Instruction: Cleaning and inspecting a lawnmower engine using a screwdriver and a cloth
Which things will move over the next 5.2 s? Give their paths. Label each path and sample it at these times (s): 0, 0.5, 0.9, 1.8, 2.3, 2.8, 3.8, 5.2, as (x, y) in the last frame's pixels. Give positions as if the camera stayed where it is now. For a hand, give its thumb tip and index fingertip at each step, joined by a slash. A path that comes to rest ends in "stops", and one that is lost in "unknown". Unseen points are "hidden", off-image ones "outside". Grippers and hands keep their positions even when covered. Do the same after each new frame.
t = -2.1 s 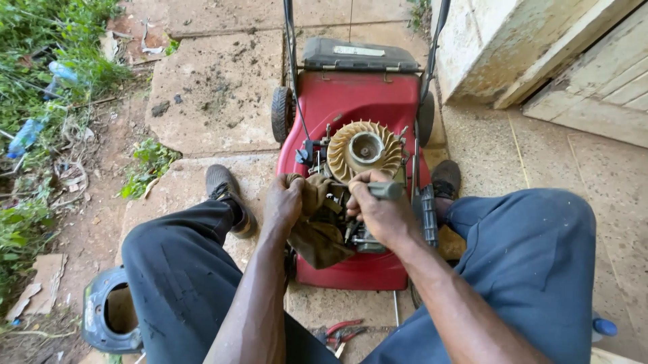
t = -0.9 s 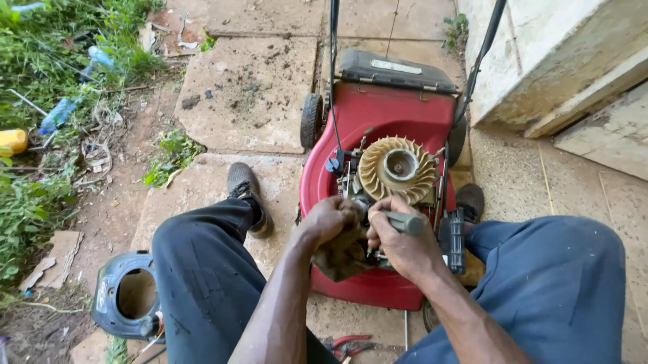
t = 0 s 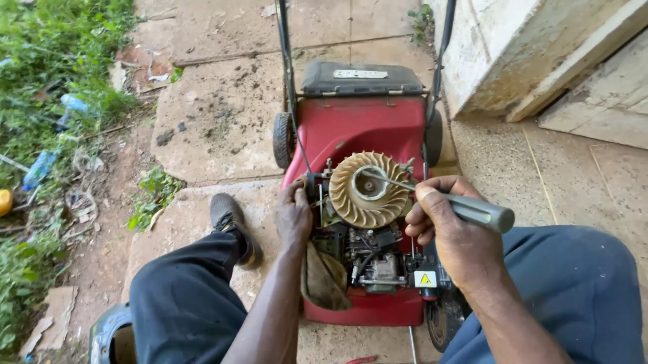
grey-handled screwdriver: (437, 196) (430, 199) (432, 201) (428, 201) (430, 195) (430, 198) (420, 206) (418, 201)
left hand: (302, 192)/(305, 186) (301, 186)/(292, 185) (300, 182)/(298, 189) (295, 181)/(294, 182) (305, 190)/(303, 184) (290, 186)/(294, 188) (305, 199)/(308, 188) (313, 186)/(313, 186)
right hand: (425, 193)/(420, 194) (418, 192)/(416, 193) (420, 195)/(417, 195) (416, 195)/(414, 195) (419, 190)/(417, 191) (418, 193)/(415, 194) (408, 201)/(402, 200) (406, 194)/(403, 195)

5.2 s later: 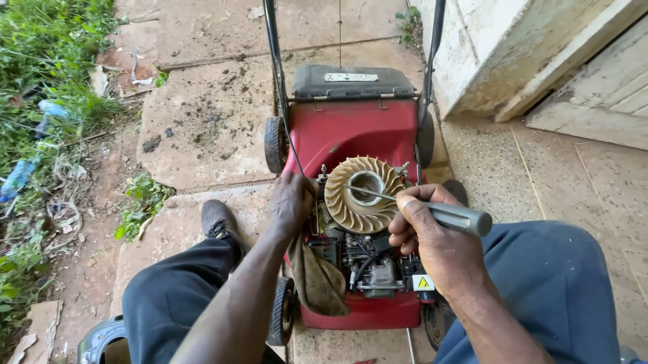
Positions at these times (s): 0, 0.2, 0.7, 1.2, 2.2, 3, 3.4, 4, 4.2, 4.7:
grey-handled screwdriver: (419, 205) (416, 205) (421, 201) (432, 202) (424, 211) (420, 200) (441, 196) (426, 232) (420, 243) (419, 243)
dirty brown cloth: (312, 263) (312, 266) (317, 258) (318, 260) (311, 261) (314, 259) (302, 243) (311, 259) (322, 257) (319, 270)
left hand: (309, 189)/(309, 189) (296, 177)/(289, 177) (321, 168)/(319, 166) (324, 181)/(326, 177) (324, 174)/(327, 150) (316, 179)/(320, 166) (247, 187)/(230, 166) (279, 207)/(285, 210) (307, 227)/(305, 219) (276, 219)/(279, 220)
right hand: (406, 198)/(403, 199) (405, 200)/(401, 198) (408, 200)/(404, 197) (423, 199)/(419, 196) (411, 212)/(407, 208) (410, 194)/(408, 197) (433, 188)/(429, 191) (443, 215)/(416, 222) (432, 227)/(403, 230) (425, 224)/(400, 229)

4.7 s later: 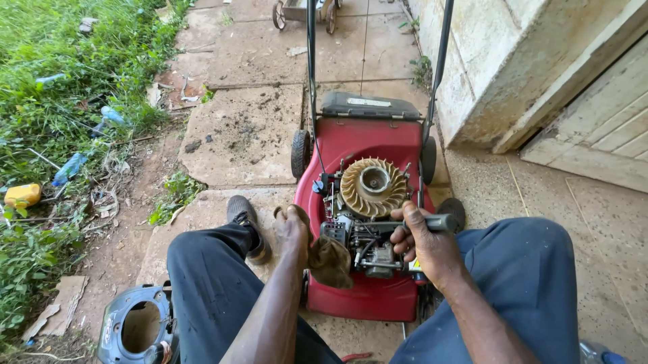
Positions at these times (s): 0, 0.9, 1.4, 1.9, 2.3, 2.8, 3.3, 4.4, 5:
grey-handled screwdriver: (407, 223) (396, 224) (353, 234) (381, 237) (377, 247) (359, 257) (359, 287) (348, 284) (349, 285)
dirty brown cloth: (326, 256) (330, 256) (331, 260) (334, 261) (335, 261) (341, 264) (357, 241) (348, 261) (359, 248)
left hand: (295, 206)/(296, 211) (317, 223)/(318, 224) (322, 226)/(325, 227) (322, 226)/(329, 225) (322, 228)/(330, 226) (325, 226)/(332, 225) (344, 224)/(348, 218) (345, 249)/(353, 254) (348, 230)/(348, 228)
right hand: (411, 206)/(394, 215) (390, 224)/(387, 216) (348, 242)/(352, 224) (377, 241)/(375, 231) (373, 253)/(373, 238) (356, 274)/(354, 250) (357, 303)/(356, 275) (347, 294)/(343, 271) (347, 298)/(345, 267)

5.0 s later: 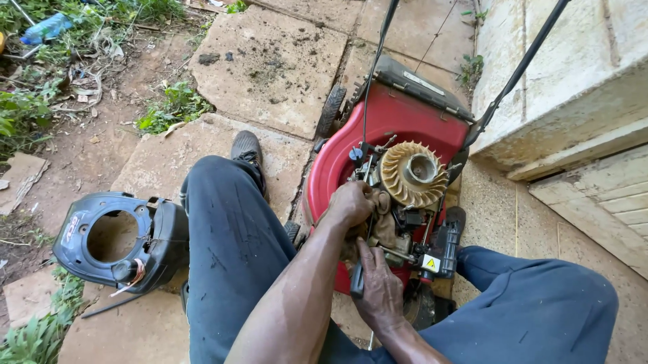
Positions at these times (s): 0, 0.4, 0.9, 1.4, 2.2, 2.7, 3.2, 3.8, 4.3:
grey-handled screwdriver: (361, 258) (357, 246) (357, 247) (360, 255) (361, 256) (356, 261) (355, 256) (356, 241) (363, 235)
left hand: (371, 201)/(369, 199) (377, 216)/(380, 203) (368, 214)/(371, 204) (373, 215)/(379, 203) (377, 214)/(377, 201) (378, 214)/(382, 207) (367, 205)/(372, 200) (350, 199)/(346, 203) (355, 208)/(356, 206)
right hand: (356, 270)/(362, 239) (352, 262)/(361, 236) (357, 254)/(360, 232) (360, 266)/(364, 239) (355, 264)/(364, 239) (352, 267)/(362, 241) (355, 261)/(347, 263) (345, 252)/(345, 254) (359, 235)/(352, 249)

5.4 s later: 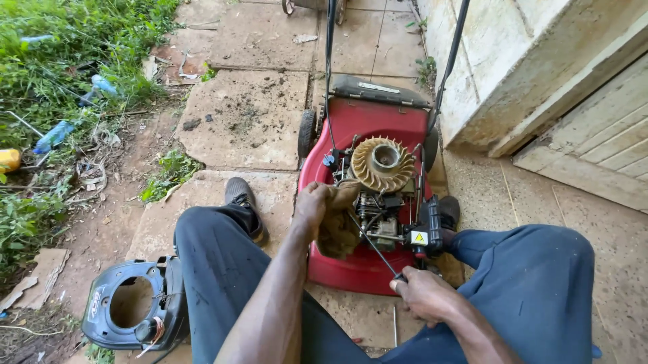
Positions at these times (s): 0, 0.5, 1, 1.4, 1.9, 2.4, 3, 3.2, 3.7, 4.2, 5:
grey-handled screwdriver: (388, 265) (405, 242) (406, 233) (402, 244) (398, 238) (400, 232) (391, 241) (370, 244) (387, 238) (396, 238) (400, 196)
dirty brown cloth: (339, 219) (299, 220) (316, 236) (323, 245) (306, 240) (305, 244) (313, 229) (314, 223) (311, 225) (307, 230) (317, 254)
left hand: (328, 194)/(333, 193) (289, 194)/(290, 192) (319, 211)/(319, 209) (329, 214)/(331, 212) (340, 214)/(341, 209) (338, 216)/(340, 211) (345, 223)/(346, 219) (345, 225)/(346, 220) (343, 226)/(344, 223) (340, 228)/(342, 225) (322, 228)/(327, 223)
right hand: (394, 283)/(399, 291) (409, 265)/(415, 263) (418, 254)/(422, 240) (415, 264)/(412, 245) (405, 256)/(407, 243) (416, 247)/(408, 230) (391, 266)/(392, 246) (366, 287)/(373, 251) (390, 264)/(389, 241) (403, 253)/(397, 240) (427, 204)/(430, 188)

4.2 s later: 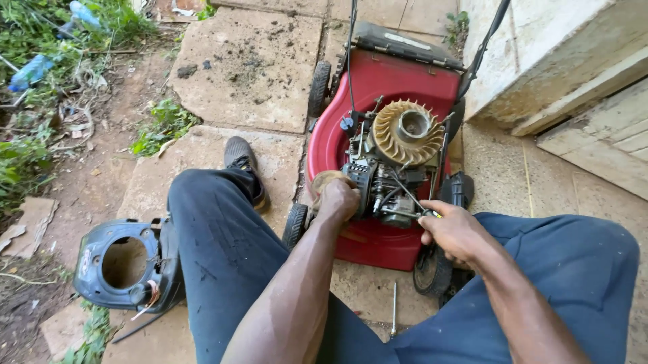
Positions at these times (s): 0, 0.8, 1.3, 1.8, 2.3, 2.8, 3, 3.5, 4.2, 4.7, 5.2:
grey-handled screwdriver: (420, 206) (436, 160) (463, 166) (463, 165) (469, 167) (459, 169) (447, 172) (445, 178) (444, 186) stops
dirty brown cloth: (321, 189) (331, 215) (322, 167) (315, 167) (318, 168) (312, 170) (304, 179) (314, 187) (310, 194) (315, 209) (317, 217)
left hand: (357, 190)/(359, 188) (338, 189)/(344, 183) (328, 174)/(332, 163) (359, 190)/(324, 161) (355, 198)/(326, 164) (337, 184)/(321, 172) (306, 198)/(305, 191) (311, 207)/(306, 195) (318, 219)/(313, 211) (325, 209)/(321, 209) (338, 208)/(325, 214)
right hand: (428, 222)/(421, 208) (468, 171)/(473, 154) (493, 138)/(496, 143) (485, 146)/(492, 146) (490, 146)/(494, 147) (481, 148)/(484, 148) (469, 147)/(473, 149) (461, 152)/(467, 155) stops

